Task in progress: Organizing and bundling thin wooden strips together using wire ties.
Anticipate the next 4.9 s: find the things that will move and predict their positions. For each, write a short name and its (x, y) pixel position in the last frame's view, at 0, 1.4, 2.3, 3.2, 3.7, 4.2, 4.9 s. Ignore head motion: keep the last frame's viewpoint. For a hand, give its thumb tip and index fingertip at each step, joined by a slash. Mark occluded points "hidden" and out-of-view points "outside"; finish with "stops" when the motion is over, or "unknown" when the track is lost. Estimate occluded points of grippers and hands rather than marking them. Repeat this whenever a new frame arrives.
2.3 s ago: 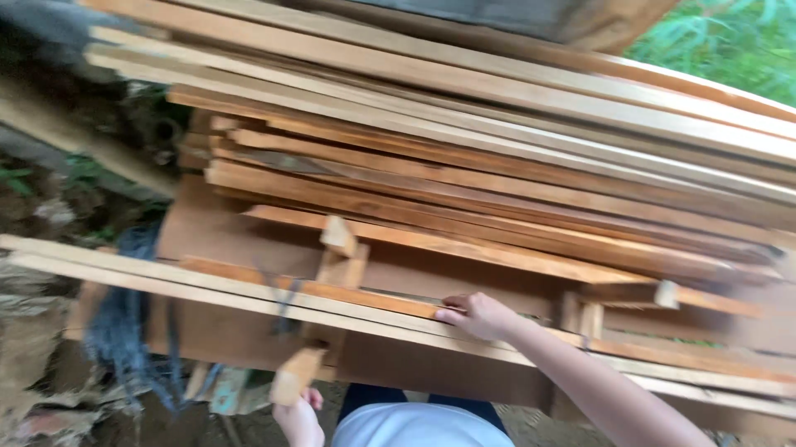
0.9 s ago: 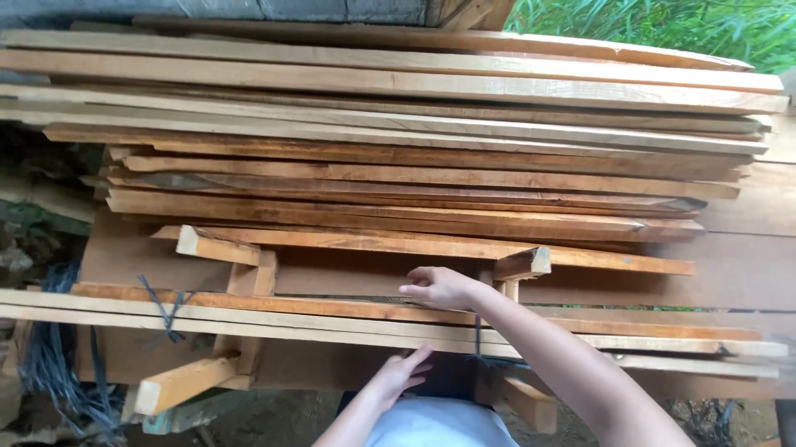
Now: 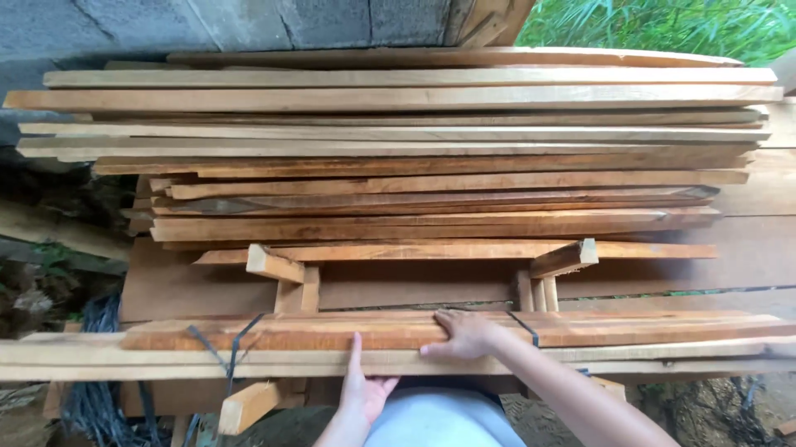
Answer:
tied bundle of wooden strips: (410, 345) (405, 316) (411, 333) (422, 325) (428, 329) (430, 318) (407, 329)
left hand: (356, 334)/(368, 349) (349, 321)/(372, 322) (493, 309)/(446, 305) (482, 320)/(468, 287) (472, 329)/(454, 290) (473, 328)/(458, 291) (344, 416)/(352, 410)
right hand: (422, 351)/(437, 312) (404, 291)/(443, 291) (541, 337)/(511, 327) (498, 295)/(515, 276) (494, 302)/(516, 277) (500, 300)/(516, 279) (428, 323)/(423, 314)

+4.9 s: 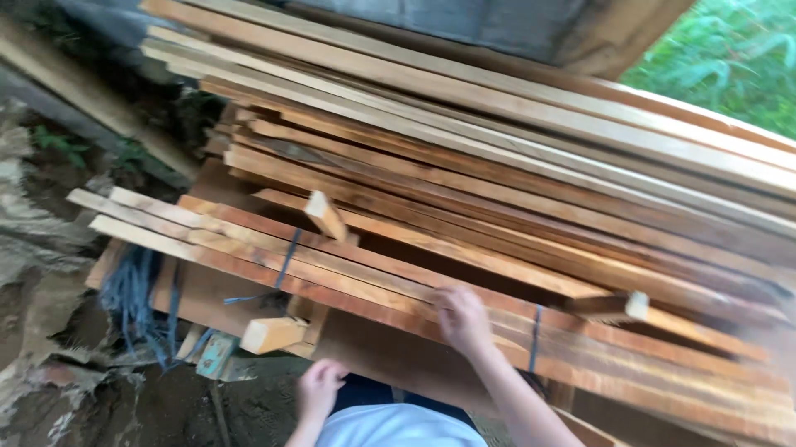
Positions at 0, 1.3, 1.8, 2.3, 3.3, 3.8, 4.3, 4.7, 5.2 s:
tied bundle of wooden strips: (417, 304) (373, 288) (407, 305) (426, 310) (421, 309) (413, 319) (416, 302) (424, 309) (426, 304)
left hand: (332, 371)/(341, 368) (244, 265)/(242, 285) (239, 275)/(255, 286) (362, 364)/(358, 367) (417, 319)/(416, 336) (375, 349)/(371, 346) (386, 311)/(394, 306) (483, 364)/(488, 336) (436, 329)/(446, 299)
right hand: (438, 306)/(436, 295) (228, 231)/(267, 240) (391, 329)/(399, 302) (489, 326)/(505, 309) (441, 304)/(458, 298) (436, 332)/(459, 310) (445, 328)/(466, 297) (473, 357)/(505, 302) (490, 358)/(503, 324)

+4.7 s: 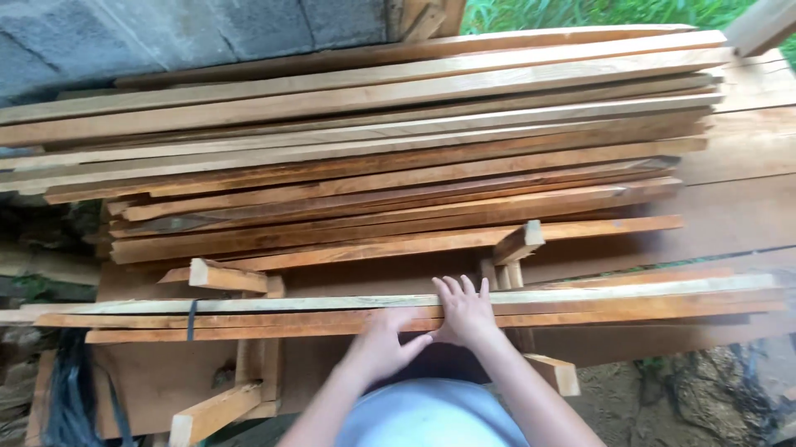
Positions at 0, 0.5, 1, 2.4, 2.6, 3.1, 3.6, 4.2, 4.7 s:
tied bundle of wooden strips: (361, 317) (367, 309) (372, 306) (358, 314) (357, 309) (361, 309) (349, 303) (348, 299) (355, 310)
left hand: (426, 345)/(424, 317) (387, 329)/(387, 297) (393, 320)/(391, 284) (520, 278)/(487, 285) (514, 273)/(487, 277) (372, 312)/(361, 291) (257, 318)/(252, 345) (250, 280)/(247, 308) (307, 333)/(330, 342)
right hand: (427, 340)/(438, 277) (442, 335)/(443, 298) (445, 318)/(438, 275) (532, 297)/(512, 293) (537, 296)/(515, 290) (439, 339)/(432, 334) (342, 329)/(339, 281) (344, 320)/(343, 277) (379, 307)/(403, 285)

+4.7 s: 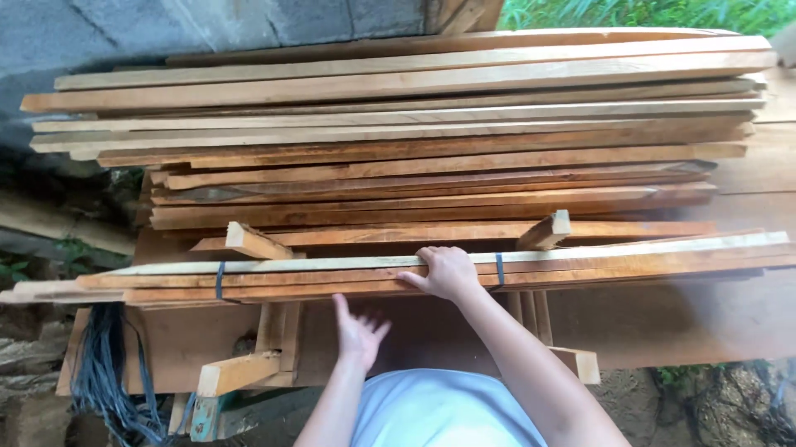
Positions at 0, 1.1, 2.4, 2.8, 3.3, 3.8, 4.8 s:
tied bundle of wooden strips: (376, 277) (370, 291) (385, 290) (378, 286) (370, 292) (368, 288) (329, 288)
left hand: (330, 292)/(348, 308) (370, 304)/(382, 307) (496, 259)/(458, 267) (496, 258)/(457, 269) (430, 295)/(421, 267) (353, 300)/(345, 275) (174, 292)/(192, 312)
right hand: (400, 276)/(424, 258) (392, 261)/(427, 266) (531, 292)/(500, 295) (531, 288)/(502, 293) (482, 310)/(456, 325) (359, 276)/(367, 251) (176, 277)/(224, 272)

